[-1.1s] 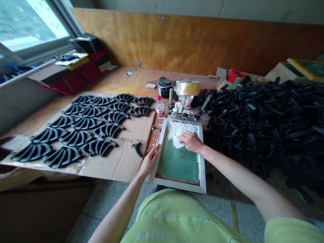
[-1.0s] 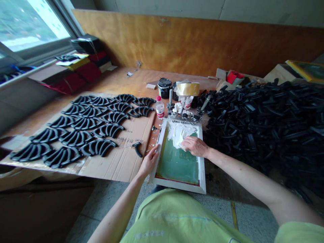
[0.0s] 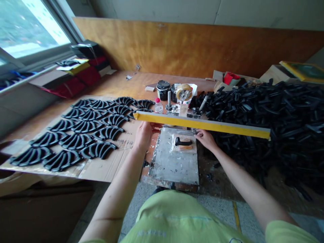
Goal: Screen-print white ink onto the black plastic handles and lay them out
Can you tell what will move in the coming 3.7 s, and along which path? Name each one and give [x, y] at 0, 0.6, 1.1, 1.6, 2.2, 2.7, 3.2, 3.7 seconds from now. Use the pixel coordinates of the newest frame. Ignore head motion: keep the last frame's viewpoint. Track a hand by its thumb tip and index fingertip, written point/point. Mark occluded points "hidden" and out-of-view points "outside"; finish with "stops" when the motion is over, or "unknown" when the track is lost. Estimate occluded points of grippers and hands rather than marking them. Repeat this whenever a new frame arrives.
screen printing frame with green mesh: [190, 123] [189, 125] [189, 125] [189, 125] [184, 146] [179, 155] [179, 156] [185, 141]
small wooden squeegee: [184, 110] [184, 110] [184, 110] [184, 110] [184, 110] [180, 133] [180, 145] [182, 113]
black plastic handle: [183, 142] [138, 155] [133, 151] stops
black plastic handle: hidden hidden [210, 144] [181, 142] hidden hidden hidden hidden
left hand: [149, 116]/[156, 116] [141, 153]/[145, 160] [134, 152]/[134, 157] [136, 152]/[134, 159] [149, 130]/[158, 133] [159, 151]/[158, 146] [159, 152]/[158, 147] [145, 128]/[156, 129]
right hand: [194, 138]/[194, 134] [204, 151]/[202, 150] [210, 146]/[209, 144] [180, 139]/[177, 134] [206, 130]/[204, 126] [182, 135]/[181, 135] [184, 145]/[179, 145] [203, 117]/[202, 114]

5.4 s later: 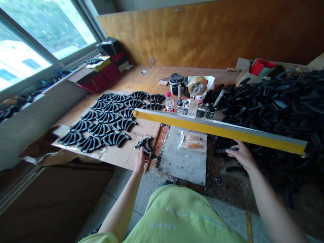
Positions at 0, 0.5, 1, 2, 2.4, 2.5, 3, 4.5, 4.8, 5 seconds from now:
screen printing frame with green mesh: [200, 126] [200, 126] [192, 140] [187, 153] [187, 154] [187, 154] [201, 126] [197, 125] [189, 152] [186, 151]
small wooden squeegee: [193, 108] [193, 108] [193, 108] [187, 142] [186, 141] [185, 125] [191, 112] stops
black plastic handle: [226, 151] [190, 140] hidden hidden hidden hidden [189, 140] [132, 153] stops
left hand: [144, 147]/[148, 155] [144, 143]/[144, 150] [153, 123]/[164, 126] [165, 147]/[165, 142] [165, 146]/[165, 142] [164, 145]/[164, 140] [158, 114]/[164, 113] [154, 111]/[165, 114] [157, 137]/[164, 137] [164, 148]/[164, 141]
right hand: [225, 149]/[226, 141] [195, 143]/[190, 140] [220, 131]/[216, 128] [192, 144]/[189, 146] [189, 142]/[186, 141] [188, 130]/[185, 123] [202, 139]/[202, 135] [192, 144]/[188, 141] [217, 132]/[215, 128] [200, 123]/[200, 114]

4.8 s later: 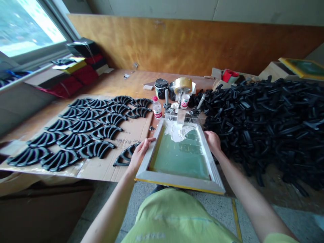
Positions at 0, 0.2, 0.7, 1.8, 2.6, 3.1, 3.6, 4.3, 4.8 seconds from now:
screen printing frame with green mesh: [180, 153] [177, 152] [178, 153] [188, 127] [187, 124] [187, 124] [181, 148] [178, 154] [178, 155]
small wooden squeegee: [181, 117] [181, 117] [175, 142] [181, 111] [181, 111] [181, 111] [181, 111] [179, 143] [178, 131]
black plastic handle: hidden hidden hidden [181, 141] [118, 165] [116, 167] stops
black plastic handle: hidden hidden hidden hidden [212, 143] [179, 141] hidden hidden hidden
left hand: [149, 140]/[155, 140] [156, 151]/[154, 145] [156, 152]/[155, 147] [153, 122]/[157, 121] [121, 166]/[124, 172] [144, 129]/[146, 133] [146, 134]/[153, 135] [156, 151]/[155, 146] [155, 150]/[153, 145]
right hand: [203, 131]/[200, 127] [188, 124]/[187, 116] [183, 144]/[180, 145] [187, 141]/[186, 138] [210, 146]/[212, 147] [184, 144]/[178, 142] unknown

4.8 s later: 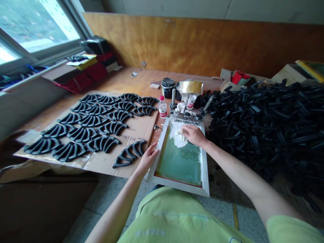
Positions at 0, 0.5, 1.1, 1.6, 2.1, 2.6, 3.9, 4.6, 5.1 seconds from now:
screen printing frame with green mesh: [181, 156] [198, 120] [201, 115] stops
small wooden squeegee: [184, 132] [186, 110] stops
black plastic handle: [142, 146] [142, 146] [142, 146] [140, 146] [138, 146] [138, 141] [146, 128] [146, 118] [147, 121]
black plastic handle: [137, 148] [137, 148] [137, 148] [137, 148] [135, 148] [135, 144] [142, 128] [142, 119] [142, 120]
black plastic handle: [132, 152] [132, 152] [132, 152] [132, 152] [130, 152] [129, 147] [137, 130] [137, 119] [138, 120]
black plastic handle: [127, 156] [127, 156] [127, 156] [127, 156] [123, 158] [123, 152] [132, 132] [132, 120] [133, 120]
black plastic handle: [122, 162] [122, 162] [122, 162] [122, 162] [117, 164] [117, 157] [126, 135] [128, 121] [129, 120]
black plastic handle: hidden [186, 142] [150, 156] [119, 174] [121, 169] [121, 163] [127, 148] [127, 147] [134, 147]
left hand: [159, 149]/[158, 144] [154, 115]/[160, 114] [145, 155]/[152, 157] [117, 169]/[122, 174] [120, 165]/[127, 172] [122, 160]/[127, 167] [127, 147]/[129, 150] [127, 145]/[128, 150] [135, 147]/[134, 151]
right hand: [183, 135]/[180, 131] [197, 138]/[197, 136] [151, 163]/[146, 165] [139, 152]/[136, 149] [128, 162]/[127, 157] [126, 157]/[129, 153] [132, 138]/[137, 134] [131, 127]/[135, 122] [188, 148]/[185, 146]

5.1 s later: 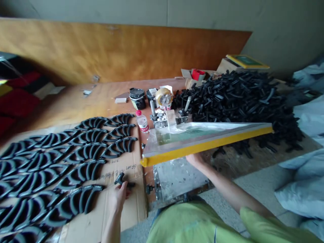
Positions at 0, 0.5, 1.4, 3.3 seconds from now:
screen printing frame with green mesh: [195, 137] [195, 137] [182, 152] [188, 131]
black plastic handle: [125, 182] [145, 181] stops
black plastic handle: hidden [219, 144] hidden [136, 185]
left hand: [127, 181]/[128, 187] [131, 182]/[130, 188] [151, 159]/[157, 159] [146, 142]/[149, 135]
right hand: [186, 152]/[182, 152] [211, 144]/[209, 142] [204, 132]/[198, 128] [193, 131]/[191, 129]

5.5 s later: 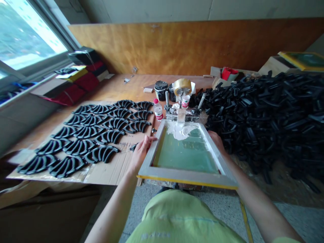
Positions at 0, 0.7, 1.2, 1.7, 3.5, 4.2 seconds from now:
screen printing frame with green mesh: [183, 150] [181, 154] [181, 154] [191, 124] [185, 147] [181, 154]
small wooden squeegee: [181, 116] [179, 142] [181, 135] [181, 112] [181, 112] [180, 141]
left hand: [149, 138]/[156, 138] [160, 154]/[158, 149] [159, 153]/[158, 148] [147, 120]/[154, 118] [149, 133]/[158, 136] [160, 153]/[159, 148]
right hand: [207, 133]/[203, 132] [187, 143]/[183, 144] [182, 139]/[179, 136] unknown

